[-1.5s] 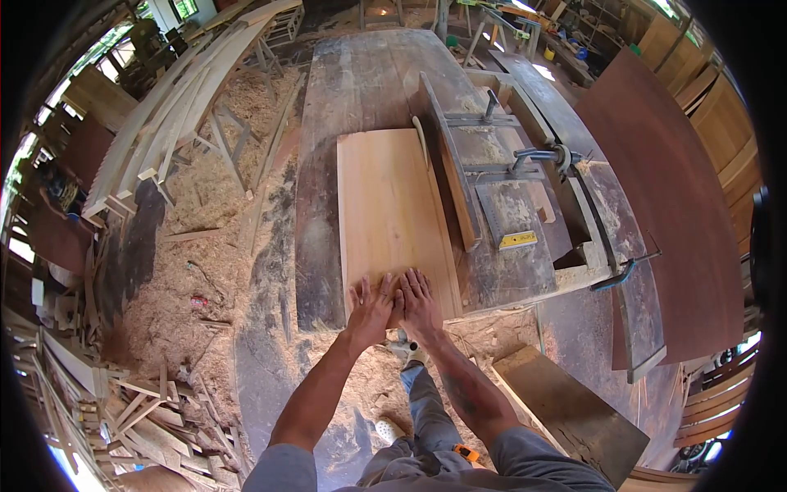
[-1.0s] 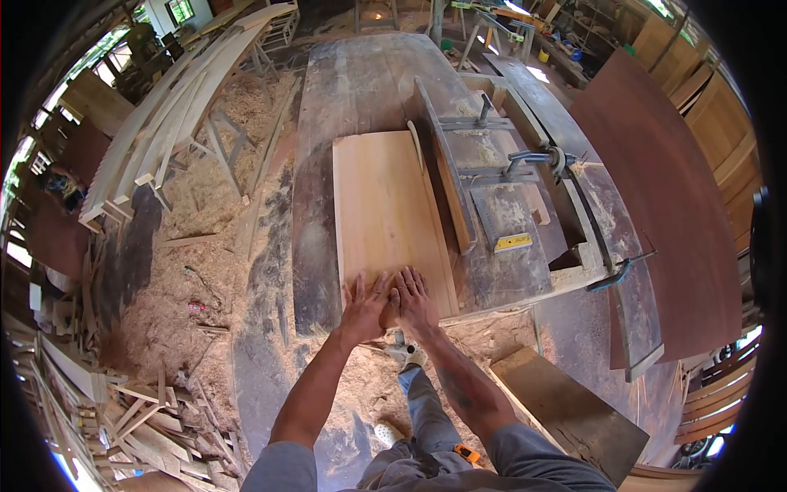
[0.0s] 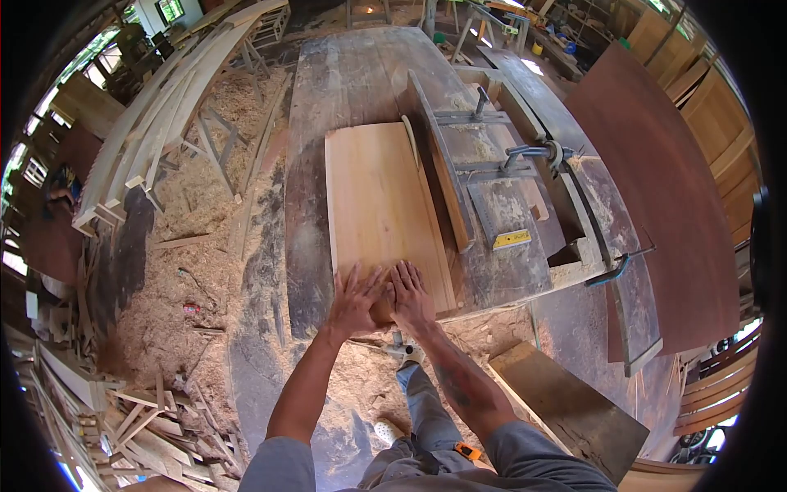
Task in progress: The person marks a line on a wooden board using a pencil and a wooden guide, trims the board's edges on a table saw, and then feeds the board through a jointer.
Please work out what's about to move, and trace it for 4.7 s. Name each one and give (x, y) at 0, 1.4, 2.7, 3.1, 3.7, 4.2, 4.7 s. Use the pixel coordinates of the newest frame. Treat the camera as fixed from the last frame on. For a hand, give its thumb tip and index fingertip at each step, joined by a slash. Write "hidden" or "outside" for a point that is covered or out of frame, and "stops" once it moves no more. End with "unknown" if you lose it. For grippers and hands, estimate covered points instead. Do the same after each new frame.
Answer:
wide light wooden board: (382, 212) (381, 201) (379, 193) (378, 191) (378, 187) (377, 182) (376, 178)
right hand: (391, 286)/(396, 268) (389, 273)/(394, 255) (386, 261)/(392, 246) unknown

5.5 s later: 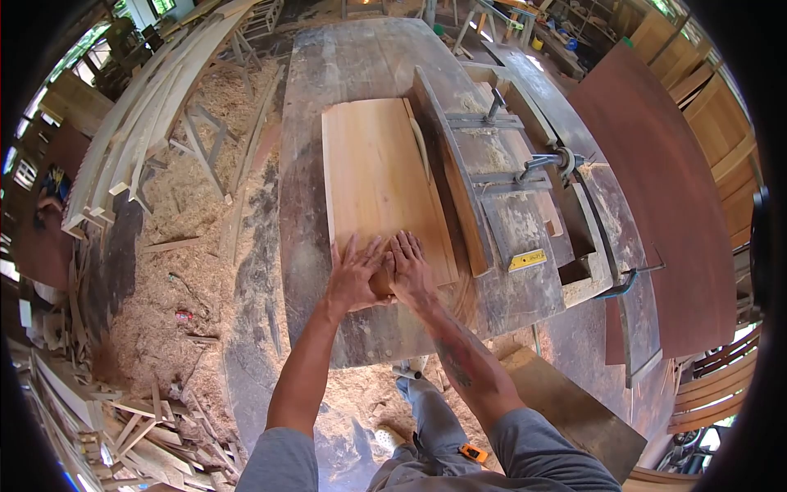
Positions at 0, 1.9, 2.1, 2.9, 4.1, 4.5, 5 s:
wide light wooden board: (382, 186) (379, 176) (378, 174) (377, 168) (374, 158) (373, 154) (371, 148)
right hand: (391, 255)/(396, 238) (386, 242)/(394, 225) (386, 239)/(394, 223) (385, 230)/(392, 214) (381, 216)/(389, 200) unknown

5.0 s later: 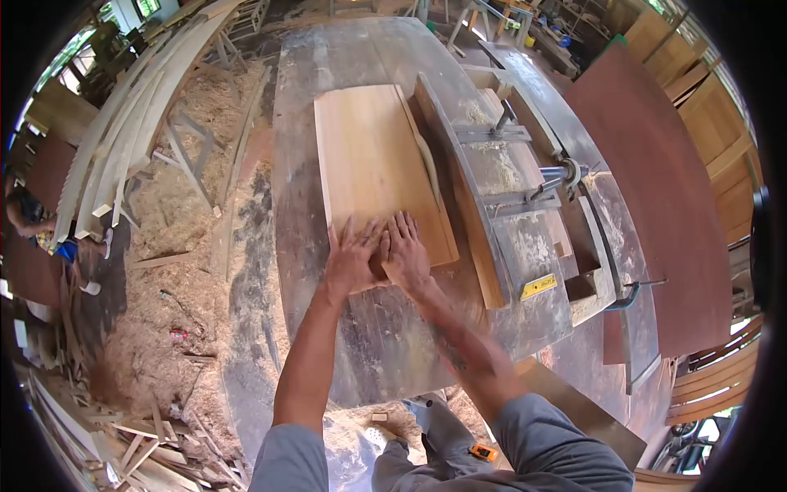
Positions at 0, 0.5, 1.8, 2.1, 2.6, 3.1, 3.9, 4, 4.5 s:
wide light wooden board: (375, 171) (373, 165) (370, 153) (368, 151) (368, 147) (365, 141) (349, 134) stops
right hand: (387, 236)/(393, 218) (385, 227)/(392, 210) (382, 212)/(389, 196) (381, 209)/(388, 194) (379, 202)/(386, 187) (377, 195)/(385, 180) (358, 183)/(367, 175) (369, 153)/(372, 154) (411, 104)/(416, 105)

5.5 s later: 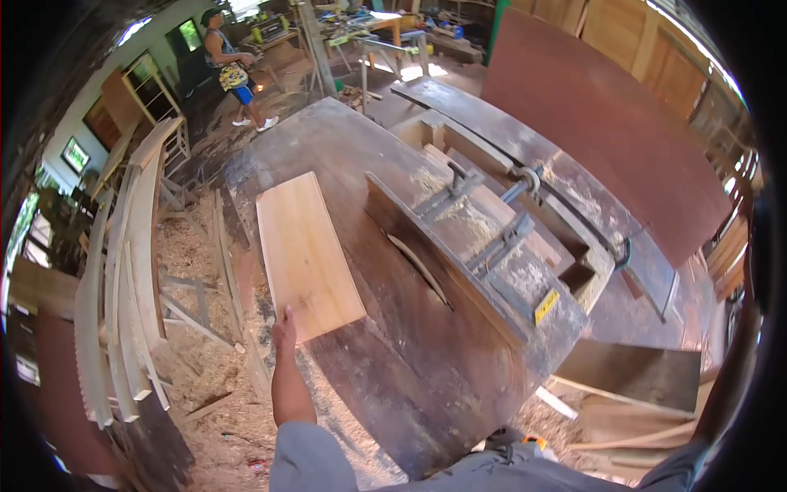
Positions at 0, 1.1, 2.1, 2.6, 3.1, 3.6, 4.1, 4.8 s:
wide light wooden board: (305, 255) (388, 393) (362, 420) (304, 470) (286, 420) (184, 322) (172, 178) (211, 123)
thin wooden offcut strip: (633, 440) (643, 407) hidden hidden hidden hidden hidden hidden
left hand: (291, 309)/(281, 324) (427, 425)/(414, 439) outside outside (228, 475)/(217, 467) (158, 325)/(149, 318) (155, 167)/(152, 155) (201, 138)/(206, 138)
right hand: (742, 214)/(741, 211) (559, 318)/(548, 318) (525, 441)/(534, 440) (434, 466)/(434, 464) (311, 424)/(318, 420) (218, 341)/(214, 310) (197, 191)/(205, 204) (212, 108)/(218, 110)

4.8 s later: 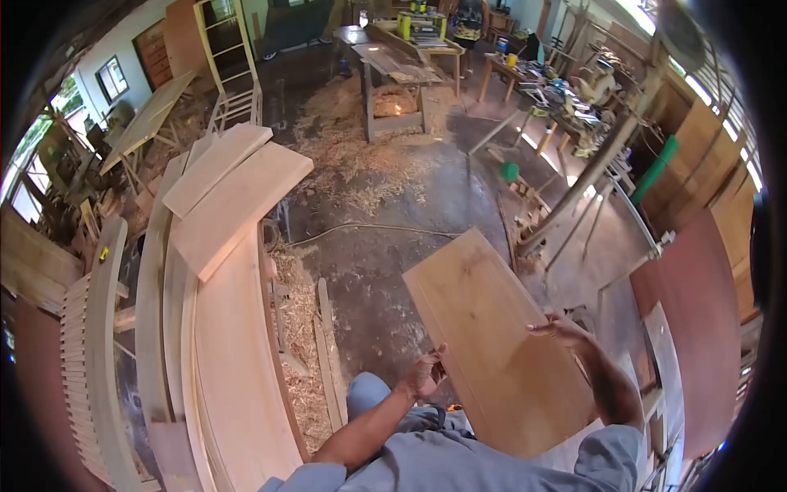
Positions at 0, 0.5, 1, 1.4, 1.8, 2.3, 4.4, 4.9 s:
wide light wooden board: (498, 344) (439, 224) (427, 107) (416, 55) (428, 46) (444, 61) (421, 78) (391, 51)
left hand: (443, 345)/(452, 342) (399, 213)/(402, 216) (397, 100)/(404, 104) (388, 58)/(396, 56) (405, 45)/(411, 45) (431, 74)/(433, 80) (388, 126)/(382, 131) (362, 159)/(359, 167)
right hand: (528, 326)/(527, 323) (494, 242)/(491, 250) (461, 117)/(459, 125) (436, 56)/(435, 60) (449, 49)/(450, 52) (467, 52)/(468, 57) (443, 75)/(451, 79) (407, 55)/(411, 53)

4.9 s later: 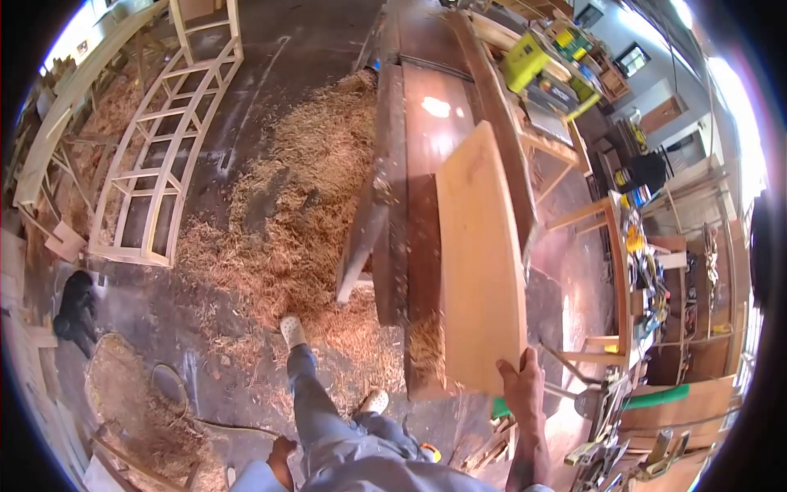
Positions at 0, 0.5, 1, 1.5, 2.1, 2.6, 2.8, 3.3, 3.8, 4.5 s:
wide light wooden board: (482, 258) (452, 145) (444, 101) (438, 78) (438, 76) (441, 78) (439, 72) (438, 65) (435, 59) (432, 49)
left hand: (294, 440)/(288, 439) (222, 354)/(222, 355) (229, 318)/(230, 324) (247, 242)/(247, 248) (253, 234)/(251, 239) (257, 234)/(255, 240) (256, 232)/(254, 238) (256, 229)/(255, 236) (256, 225)/(255, 232) (259, 216)/(256, 222)
right hand: (504, 363)/(517, 359) (487, 219)/(496, 211) (476, 155)/(488, 151) (467, 117)/(479, 116) (466, 118)/(473, 115) (467, 113)/(476, 113) (463, 103)/(472, 103) (460, 92)/(467, 90) (455, 80)/(464, 79) (453, 67)/(461, 65)

